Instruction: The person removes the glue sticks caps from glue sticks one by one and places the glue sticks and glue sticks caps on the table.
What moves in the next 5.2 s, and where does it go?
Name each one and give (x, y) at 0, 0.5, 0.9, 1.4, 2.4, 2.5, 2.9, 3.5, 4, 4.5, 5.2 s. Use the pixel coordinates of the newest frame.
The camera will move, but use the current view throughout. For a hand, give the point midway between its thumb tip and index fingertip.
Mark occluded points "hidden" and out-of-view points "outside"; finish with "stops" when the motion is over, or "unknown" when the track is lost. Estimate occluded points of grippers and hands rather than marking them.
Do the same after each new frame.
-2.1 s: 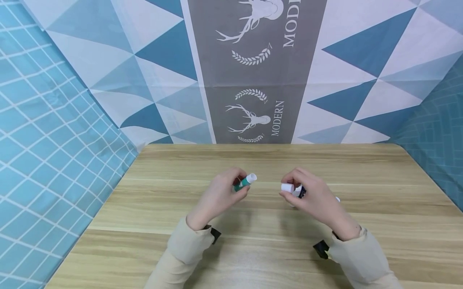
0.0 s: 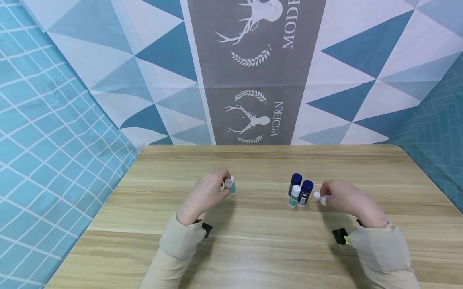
green glue stick: (227, 186) (227, 189) (229, 196) stops
white glue stick cap: (325, 200) (321, 207) (320, 211) (320, 212) (321, 212) (322, 211) (322, 211) hidden hidden hidden hidden
green glue stick: (294, 200) (294, 200) (294, 200) (294, 200) (294, 200) (294, 200) (294, 200) (294, 200) (294, 200) (293, 204) (279, 203)
white glue stick cap: (296, 190) (296, 190) (296, 190) (296, 190) (296, 190) (296, 190) (296, 190) (296, 190) (296, 190) (295, 195) (287, 197)
left hand: (225, 187) (222, 188) (222, 192) (221, 196) (222, 194) (223, 192) (232, 184) (259, 183) (268, 192) (269, 196) (274, 204)
right hand: (322, 201) (320, 209) (320, 212) (320, 213) (318, 208) (318, 204) (318, 185) (291, 186) (290, 190) (291, 196) (281, 200)

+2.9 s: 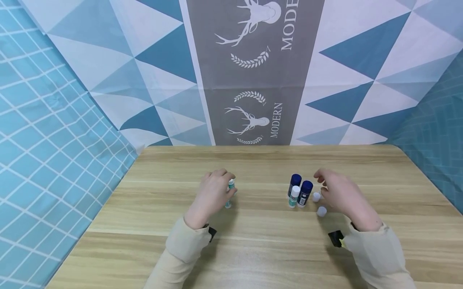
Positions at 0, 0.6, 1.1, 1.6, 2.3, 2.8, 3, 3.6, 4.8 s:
green glue stick: (293, 201) (293, 201) (293, 201) (293, 205) (279, 204) (271, 200) (270, 199) (269, 196) (261, 201)
white glue stick cap: (295, 191) (295, 191) (295, 191) (295, 195) (287, 198) (282, 197) (281, 197) (282, 195) (277, 199)
left hand: (231, 185) (259, 184) (268, 192) (269, 197) (274, 205) (273, 203) (271, 202) (269, 199) (263, 204)
right hand: (317, 185) (291, 186) (289, 190) (291, 196) (281, 201) (278, 200) (278, 200) (276, 199) (271, 201)

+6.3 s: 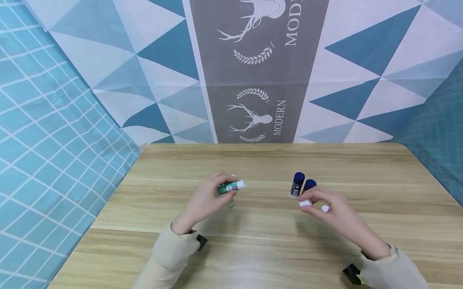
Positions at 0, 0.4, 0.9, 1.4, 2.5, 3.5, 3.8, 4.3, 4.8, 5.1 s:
green glue stick: (231, 187) (217, 192) (211, 199) (210, 203) stops
white glue stick cap: (305, 204) (319, 203) (331, 209) (337, 217) (340, 220) stops
left hand: (233, 188) (217, 193) (208, 201) (206, 203) (205, 204) (212, 193) (214, 189) (231, 187) (256, 195) (264, 202)
right hand: (297, 206) (311, 207) (325, 209) (332, 219) (334, 224) (334, 215) (330, 207) (317, 190) (306, 186) (304, 186)

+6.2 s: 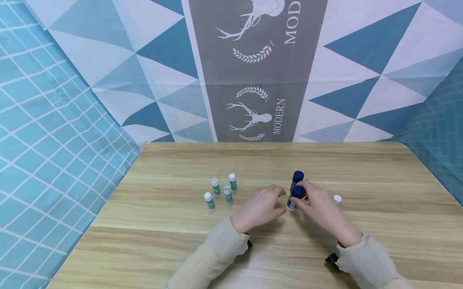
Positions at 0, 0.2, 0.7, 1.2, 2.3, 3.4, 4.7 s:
dark blue glue stick: (293, 202) (287, 201) (277, 197) (272, 189) (265, 180) (266, 182) (264, 184)
dark blue glue stick cap: (298, 192) (295, 193) (291, 193) (290, 189) (282, 180) (284, 181) (282, 184)
left hand: (283, 203) (284, 203) (279, 201) (271, 192) (268, 182) (269, 183) (266, 186)
right hand: (291, 194) (287, 196) (282, 196) (278, 187) (272, 180) (272, 183) (270, 186)

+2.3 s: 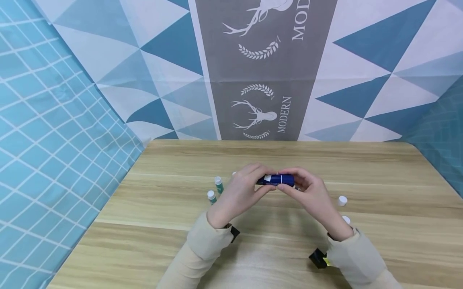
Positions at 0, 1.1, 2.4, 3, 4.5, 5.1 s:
dark blue glue stick: (270, 180) (271, 181) (269, 184) (267, 185) (263, 181) (256, 175)
dark blue glue stick cap: (287, 180) (289, 182) (287, 184) (287, 185) (293, 181) (298, 178)
left hand: (273, 182) (274, 183) (271, 186) (268, 187) (264, 183) (257, 177)
right hand: (277, 180) (277, 183) (275, 186) (276, 186) (281, 181) (286, 179)

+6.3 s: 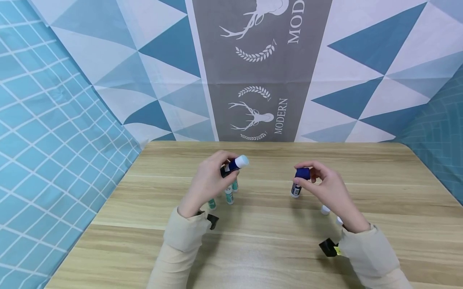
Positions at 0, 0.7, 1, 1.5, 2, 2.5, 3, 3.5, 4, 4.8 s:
dark blue glue stick: (233, 166) (219, 163) (215, 162) (212, 164) (205, 170) (203, 173) (203, 178) (204, 182) stops
dark blue glue stick cap: (303, 173) (311, 169) (317, 168) (332, 166) (343, 174) (350, 183) (355, 193) (353, 199) (353, 202) (353, 203)
left hand: (234, 166) (218, 164) (214, 163) (211, 164) (202, 170) (199, 173) (198, 177) (198, 180) stops
right hand: (293, 174) (302, 169) (307, 168) (323, 165) (336, 172) (344, 184) (351, 195) (352, 199) (351, 205) (350, 205)

